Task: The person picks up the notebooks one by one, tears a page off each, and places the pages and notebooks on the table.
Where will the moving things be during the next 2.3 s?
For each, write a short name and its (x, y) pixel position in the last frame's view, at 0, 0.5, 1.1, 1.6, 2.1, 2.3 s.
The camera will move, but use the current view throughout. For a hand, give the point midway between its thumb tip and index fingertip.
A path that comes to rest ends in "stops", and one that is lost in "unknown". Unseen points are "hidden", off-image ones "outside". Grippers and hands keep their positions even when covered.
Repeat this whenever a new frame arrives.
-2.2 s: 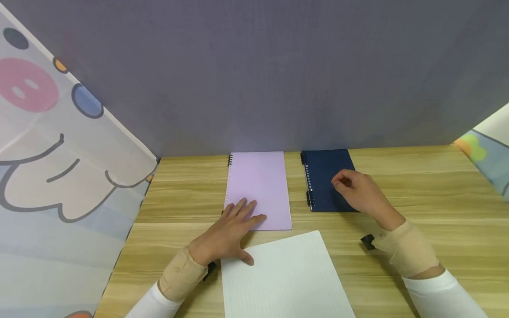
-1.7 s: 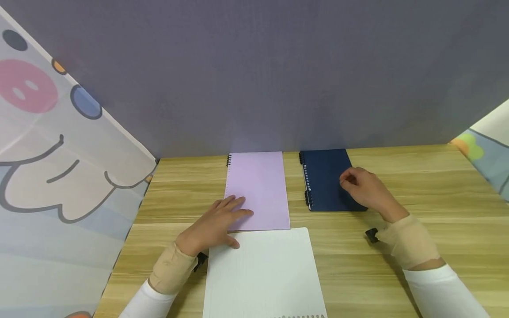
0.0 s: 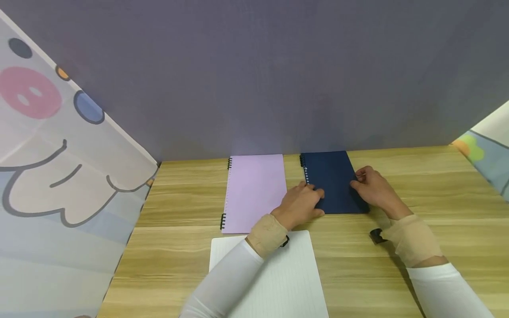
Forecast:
navy blue spiral notebook: (332, 182) (331, 182) (333, 181) (330, 182) (325, 181) (316, 181)
left hand: (327, 209) (326, 209) (325, 207) (323, 179) (302, 152) (291, 158)
right hand: (358, 178) (361, 175) (364, 169) (345, 161) (313, 187) (315, 190)

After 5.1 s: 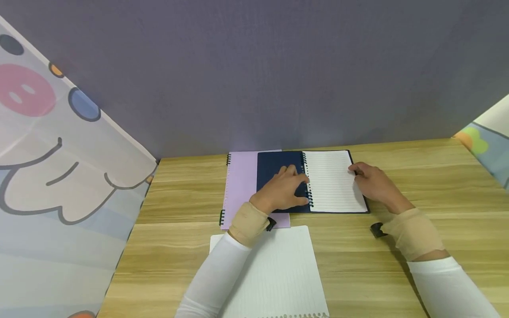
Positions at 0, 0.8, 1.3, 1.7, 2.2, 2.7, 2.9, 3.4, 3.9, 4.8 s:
left hand: (310, 194) (324, 209) (323, 209) (323, 209) (323, 211) (319, 211) (318, 210) (316, 209) (322, 205) (309, 182)

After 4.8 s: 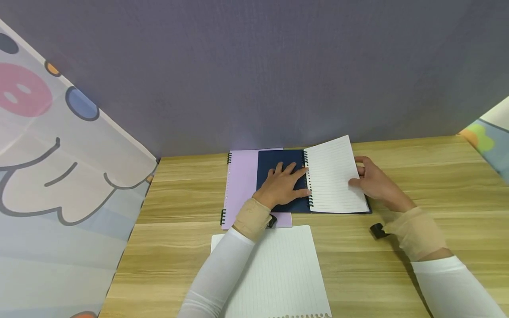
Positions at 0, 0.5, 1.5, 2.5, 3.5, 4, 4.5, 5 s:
right hand: (355, 170) (349, 174) (348, 176) (348, 185) (348, 190) (351, 195) (349, 194) (347, 190)

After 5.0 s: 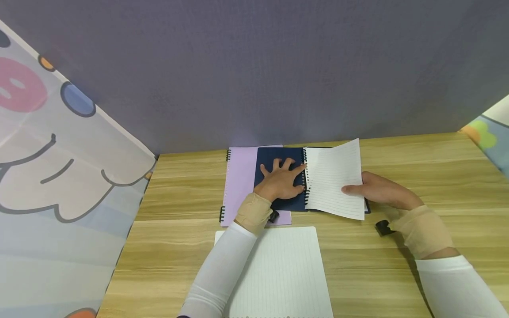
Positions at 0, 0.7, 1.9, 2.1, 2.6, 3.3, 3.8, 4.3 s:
small lined notebook page: (335, 180) (337, 181) (340, 183) (340, 183) (343, 183) (349, 184) (347, 194) (338, 174)
right hand: (347, 188) (351, 198) (356, 204) (356, 204) (358, 206) (362, 205) (361, 201) (356, 181)

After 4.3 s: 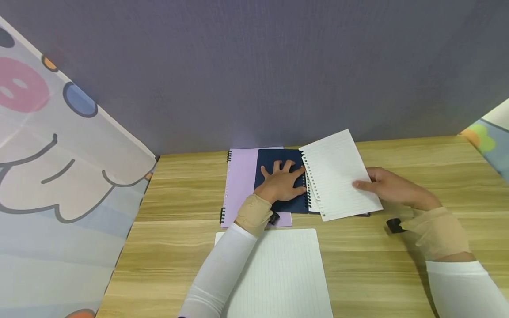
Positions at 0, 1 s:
small lined notebook page: (338, 176) (344, 194)
right hand: (357, 183) (368, 173)

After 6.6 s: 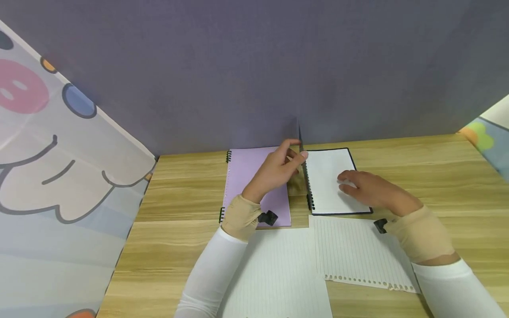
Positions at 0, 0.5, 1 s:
left hand: (306, 148) (321, 184) (317, 194)
right hand: (342, 184) (359, 166) (356, 177)

